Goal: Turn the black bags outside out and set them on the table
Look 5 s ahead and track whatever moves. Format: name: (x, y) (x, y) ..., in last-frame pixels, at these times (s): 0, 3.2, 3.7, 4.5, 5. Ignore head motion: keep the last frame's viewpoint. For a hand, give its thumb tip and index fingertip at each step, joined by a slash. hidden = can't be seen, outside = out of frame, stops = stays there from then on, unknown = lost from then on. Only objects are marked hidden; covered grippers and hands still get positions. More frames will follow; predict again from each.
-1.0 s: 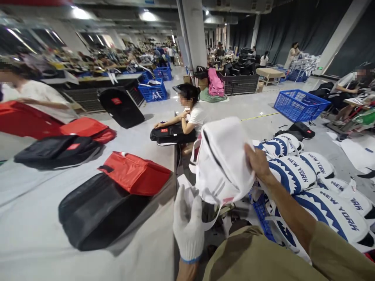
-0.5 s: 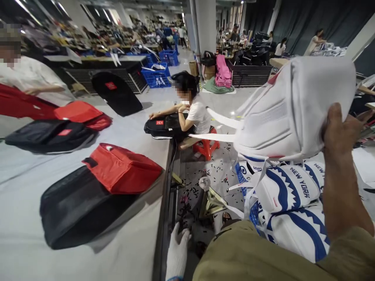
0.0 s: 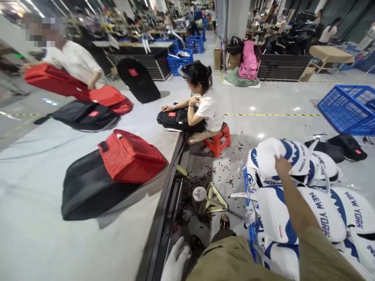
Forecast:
black inside-out bag: (94, 187) (143, 244) (131, 248) (98, 251) (90, 251)
left hand: (188, 244)/(184, 237) outside outside outside outside

